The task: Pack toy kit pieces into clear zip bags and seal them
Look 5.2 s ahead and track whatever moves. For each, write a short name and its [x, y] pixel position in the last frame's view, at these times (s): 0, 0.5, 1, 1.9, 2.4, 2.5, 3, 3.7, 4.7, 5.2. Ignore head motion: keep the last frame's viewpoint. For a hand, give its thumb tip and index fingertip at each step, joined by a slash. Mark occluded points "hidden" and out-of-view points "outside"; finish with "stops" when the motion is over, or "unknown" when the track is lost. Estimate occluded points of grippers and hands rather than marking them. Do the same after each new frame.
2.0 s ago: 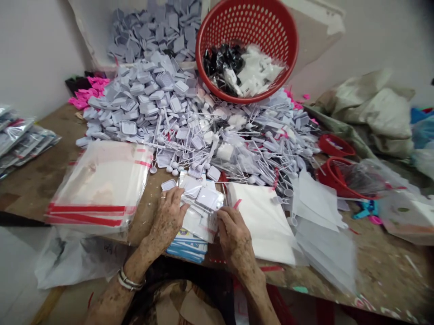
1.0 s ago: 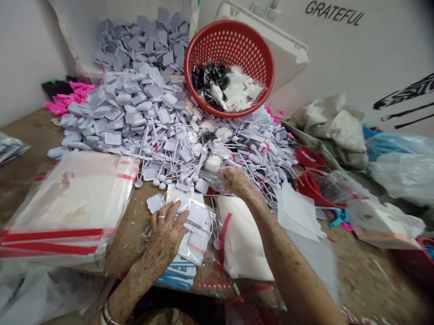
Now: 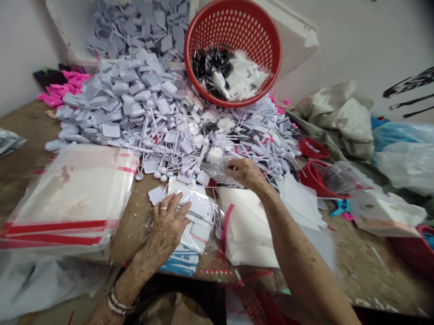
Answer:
thin white plastic stick: [220, 166] [234, 247] [232, 241] [247, 252] [237, 247] [231, 243] [201, 221] hidden hidden hidden
left hand: [184, 215]/[189, 203] [211, 241]/[202, 236] [188, 224]/[188, 210] [219, 232]/[220, 231] [214, 225]/[221, 225] [211, 223]/[219, 225] [187, 208]/[196, 195] [189, 216]/[193, 202] stops
right hand: [229, 170]/[225, 172] [254, 268]/[251, 274] [252, 257]/[247, 263] [265, 269]/[261, 273] [248, 258]/[245, 265] [241, 251]/[237, 259] [216, 228]/[211, 233] [225, 186]/[219, 188] [214, 121]/[214, 125] [248, 114]/[242, 118]

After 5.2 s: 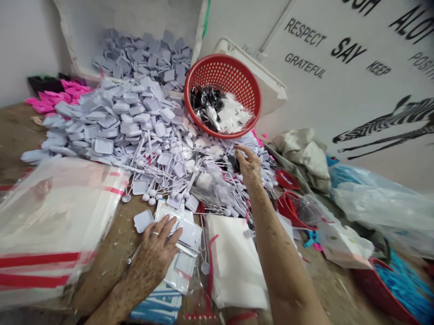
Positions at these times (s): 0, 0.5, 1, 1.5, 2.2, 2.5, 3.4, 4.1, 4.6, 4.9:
clear zip bag with toy kit pieces: [180, 252] [180, 252] [180, 252] [180, 252] [180, 252] [180, 252] [174, 244] [178, 259] [177, 252] [179, 250]
small packet of black and white pieces: hidden hidden [211, 184] [206, 287] outside outside [251, 324] outside outside outside
left hand: [177, 244]/[182, 230] [177, 244]/[182, 230] [177, 244]/[182, 230] [198, 274]/[201, 260] outside/[192, 315] [185, 301]/[203, 281] [192, 276]/[200, 276] [199, 288]/[209, 293] [193, 291]/[199, 298] [196, 286]/[199, 292]
right hand: [236, 149]/[231, 150] [210, 176]/[209, 172] [213, 177]/[211, 176] [207, 275]/[201, 261] outside/[198, 313] [255, 312]/[254, 306] [248, 309]/[249, 308] outside outside outside

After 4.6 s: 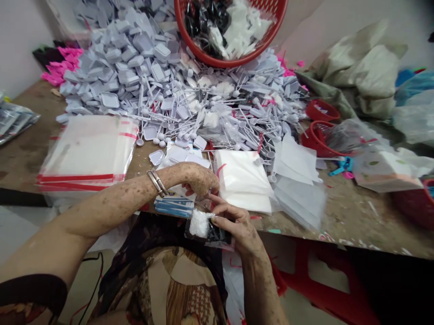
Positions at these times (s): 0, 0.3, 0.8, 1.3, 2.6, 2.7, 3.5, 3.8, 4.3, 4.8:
small packet of black and white pieces: [209, 227] [220, 227] [222, 186] [216, 179] [203, 187] [203, 185] [233, 198] [230, 196] [221, 186] [206, 188]
left hand: [200, 193]/[208, 201] [203, 190]/[207, 197] [205, 188]/[208, 189] [180, 174]/[181, 160] [176, 179]/[179, 163] [176, 179]/[178, 163] [203, 184]/[214, 183] [210, 182]/[212, 182] [204, 181]/[211, 178] [203, 179]/[208, 177]
right hand: [211, 219]/[213, 219] [225, 217]/[225, 218] [223, 176]/[226, 178] [218, 171]/[220, 169] [205, 181]/[202, 179] [206, 180]/[204, 177] [240, 188]/[238, 180] [240, 190]/[244, 188] [227, 176]/[230, 177] [212, 183]/[220, 185]

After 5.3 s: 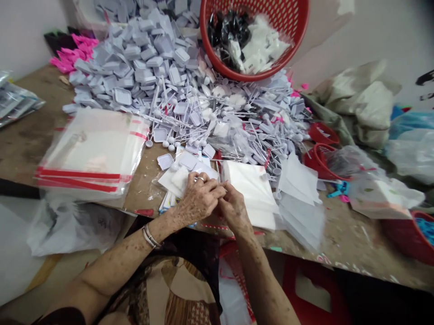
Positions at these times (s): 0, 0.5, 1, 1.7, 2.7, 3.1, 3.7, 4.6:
small packet of black and white pieces: [202, 193] [191, 188] [189, 187] [185, 187] [190, 187] [190, 186] [189, 189] [189, 190]
left hand: [215, 195]/[219, 194] [192, 182]/[188, 163] [208, 190]/[214, 170] [216, 233]/[218, 194] [203, 238]/[202, 246] [204, 238]/[208, 235] [211, 228]/[208, 241] [208, 222]/[204, 245]
right hand: [214, 191]/[216, 191] [207, 191]/[209, 186] [234, 196]/[228, 194] [242, 202]/[235, 198] [217, 237]/[208, 231] [221, 227]/[218, 220] [217, 222]/[216, 229] [212, 234]/[209, 232]

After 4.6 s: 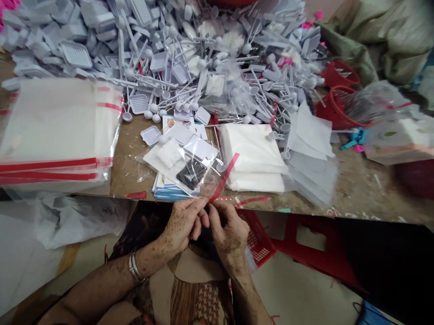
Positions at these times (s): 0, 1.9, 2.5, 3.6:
clear zip bag with toy kit pieces: [184, 162] [182, 167] [181, 166] [183, 153]
small packet of black and white pieces: [182, 165] [173, 166] [172, 166] hidden
left hand: [208, 196]/[206, 220] [158, 201]/[154, 210] [157, 206]/[167, 193] [179, 164]/[180, 143]
right hand: [214, 207]/[210, 206] [247, 268]/[245, 267] [215, 207]/[207, 190] [191, 165]/[194, 147]

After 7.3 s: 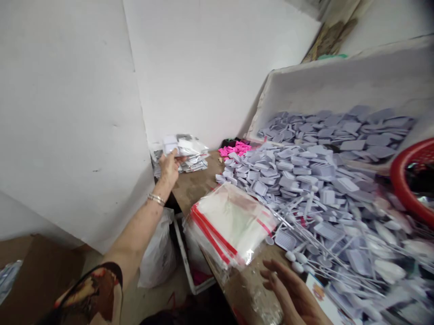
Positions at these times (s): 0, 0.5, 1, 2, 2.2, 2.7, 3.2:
clear zip bag with toy kit pieces: [170, 145] [164, 148] [234, 167] hidden hidden hidden hidden
cartoon sticker sheet: [327, 304] [327, 304] [327, 304] outside outside outside outside
left hand: [178, 150]/[175, 150] [166, 152]/[167, 152] [261, 253]/[270, 244] outside outside outside outside

